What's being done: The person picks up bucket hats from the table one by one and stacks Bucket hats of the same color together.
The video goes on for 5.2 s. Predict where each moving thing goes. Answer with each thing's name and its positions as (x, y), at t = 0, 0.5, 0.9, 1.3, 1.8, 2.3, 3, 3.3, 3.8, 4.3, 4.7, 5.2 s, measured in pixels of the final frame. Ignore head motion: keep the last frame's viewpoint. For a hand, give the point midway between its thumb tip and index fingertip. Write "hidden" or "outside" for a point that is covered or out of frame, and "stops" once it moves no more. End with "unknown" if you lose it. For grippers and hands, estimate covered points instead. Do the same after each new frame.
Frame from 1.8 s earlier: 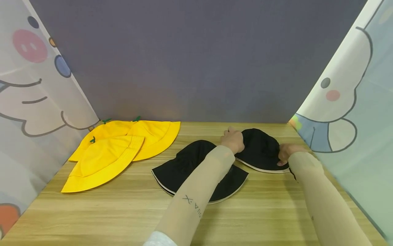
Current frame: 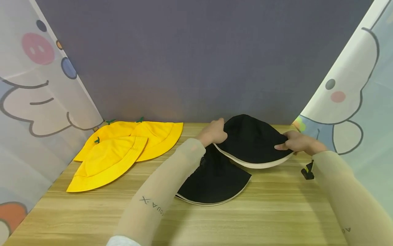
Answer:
black bucket hat with beige trim: (252, 140) (238, 141) (228, 143) (217, 149) (206, 160) (202, 167) (202, 169) stops
left hand: (224, 126) (209, 130) (200, 132) (184, 144) (173, 155) (172, 161) (171, 169) (170, 169) (193, 165) (200, 175) stops
right hand: (278, 146) (266, 145) (259, 147) (248, 152) (238, 161) (232, 170) (229, 175) (228, 174) (229, 175) (230, 175) (227, 168) (211, 181)

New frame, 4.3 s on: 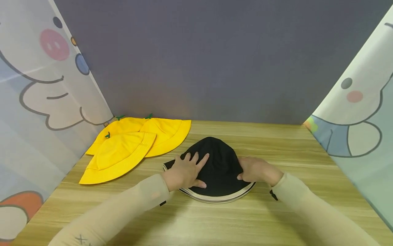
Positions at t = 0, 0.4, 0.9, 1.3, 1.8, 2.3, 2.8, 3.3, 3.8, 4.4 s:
black bucket hat with beige trim: (212, 168) (212, 168) (212, 168) (212, 167) (213, 166) (220, 160) (228, 155) (237, 151) (247, 148) (254, 144)
stack of black bucket hats: (210, 202) (210, 202) (210, 202) (210, 202) (213, 198) (220, 191) (229, 183) (238, 178) (248, 173) (255, 168)
left hand: (208, 173) (208, 174) (207, 173) (207, 172) (200, 164) (173, 152) (144, 146) (123, 140) (104, 145) (95, 159)
right hand: (238, 174) (235, 167) (219, 179) (219, 179) (222, 177) (232, 171) (240, 165) (248, 161) (259, 157) (267, 153)

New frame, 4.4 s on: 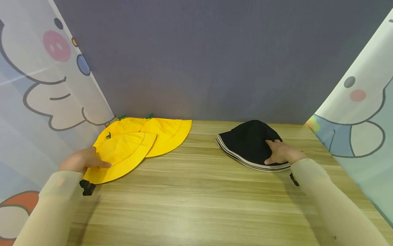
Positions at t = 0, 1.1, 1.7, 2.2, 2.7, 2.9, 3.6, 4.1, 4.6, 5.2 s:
black bucket hat with beige trim: (254, 144) (267, 140) stops
stack of black bucket hats: (254, 168) (267, 162) (267, 163) hidden hidden hidden hidden hidden hidden hidden
yellow bucket hat with green sprout: (119, 156) (121, 151) (119, 142) (121, 137) (131, 133) (140, 132) (160, 136) (170, 140) (178, 144) (191, 149)
left hand: (95, 159) (93, 151) (92, 139) (97, 132) (110, 128) (119, 129) (138, 134) (146, 138) (154, 142) (167, 148)
right hand: (268, 153) (288, 148) (284, 149) (265, 145) (250, 141) (241, 141) (215, 138) (205, 135) (200, 148) (214, 150)

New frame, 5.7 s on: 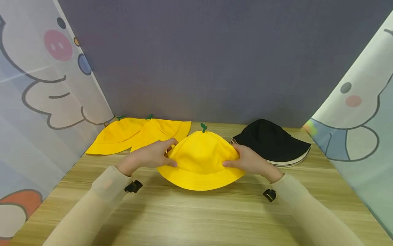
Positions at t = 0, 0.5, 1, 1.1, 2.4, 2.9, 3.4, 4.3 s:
yellow bucket hat with green sprout: (201, 160) (209, 171) (212, 176) stops
left hand: (177, 158) (187, 165) (189, 169) (189, 170) (188, 172) (183, 166) (169, 143) (139, 149)
right hand: (225, 161) (231, 173) (231, 176) (231, 175) (228, 186) stops

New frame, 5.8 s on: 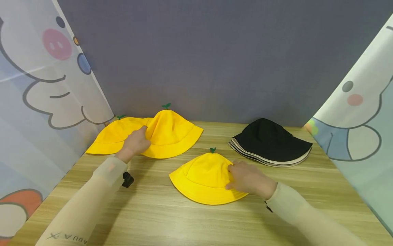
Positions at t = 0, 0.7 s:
yellow bucket hat with green sprout: (170, 135) (182, 131)
left hand: (142, 134) (153, 134)
right hand: (228, 184) (224, 151)

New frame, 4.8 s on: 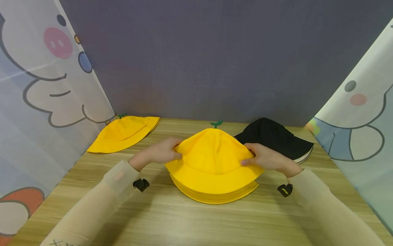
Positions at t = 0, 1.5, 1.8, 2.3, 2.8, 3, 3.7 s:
yellow bucket hat with green sprout: (215, 161) (215, 173) stops
left hand: (183, 155) (186, 168) stops
right hand: (243, 162) (239, 174) (238, 174) (240, 171) (232, 180) (230, 183) (229, 184)

